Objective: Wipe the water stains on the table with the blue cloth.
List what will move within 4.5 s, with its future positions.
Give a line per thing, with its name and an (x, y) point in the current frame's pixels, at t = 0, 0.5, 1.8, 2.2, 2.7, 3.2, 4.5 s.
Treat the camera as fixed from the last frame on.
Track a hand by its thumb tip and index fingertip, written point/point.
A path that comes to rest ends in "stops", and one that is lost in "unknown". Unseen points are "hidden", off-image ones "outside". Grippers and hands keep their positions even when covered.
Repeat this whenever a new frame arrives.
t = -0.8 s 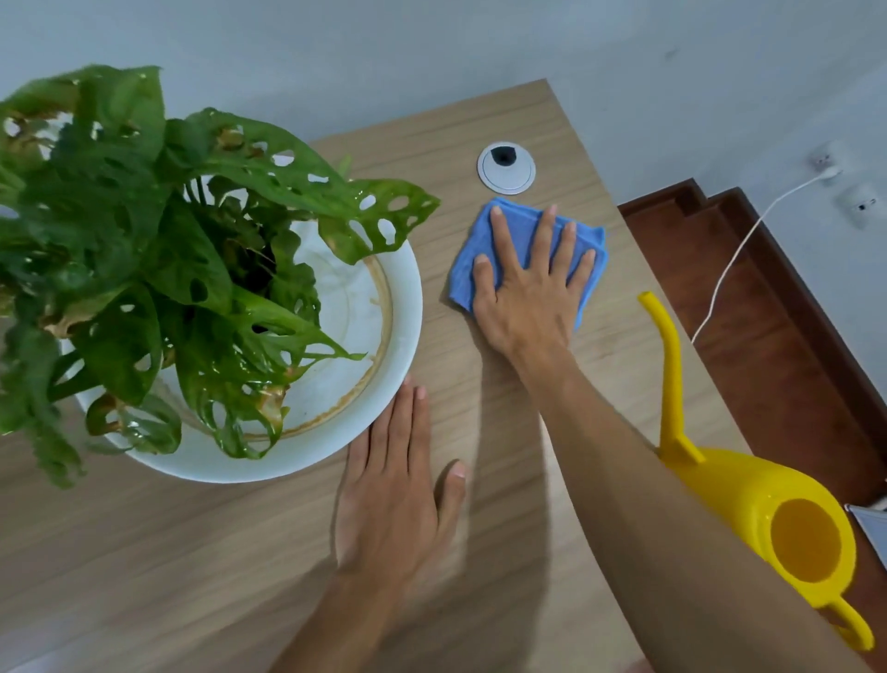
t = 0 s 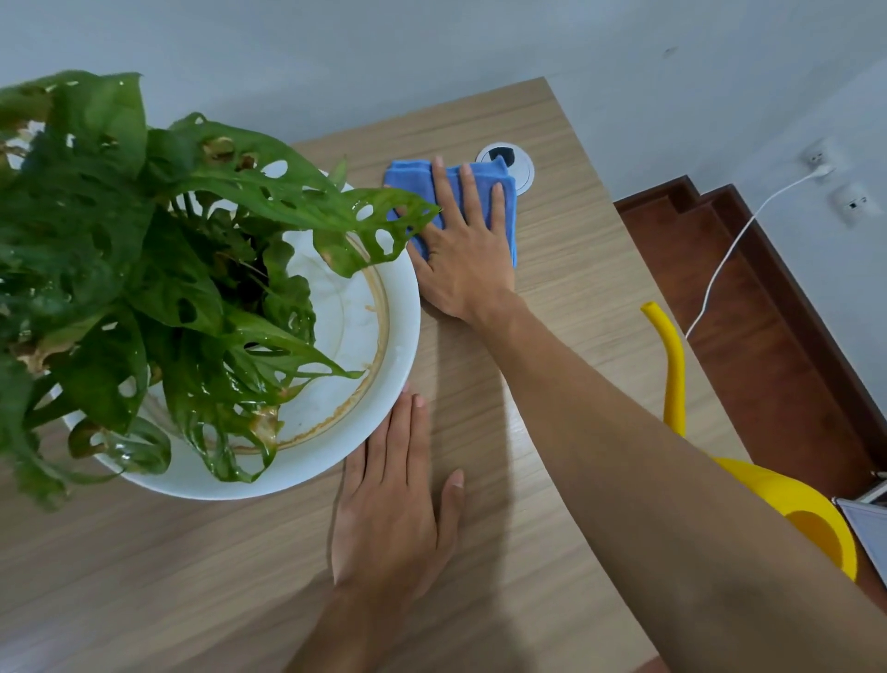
blue cloth: (452, 208) (459, 235) (464, 212) (477, 299) (437, 463) (223, 568) outside
left hand: (448, 470)/(410, 403) (450, 469)/(409, 400) (486, 487)/(401, 393) (436, 528)/(358, 442) (190, 625)/(103, 567) outside outside
right hand: (400, 236)/(397, 188) (404, 264)/(397, 215) (403, 233)/(413, 187) (418, 317)/(428, 262) (381, 473)/(403, 411) (162, 585)/(186, 507) outside

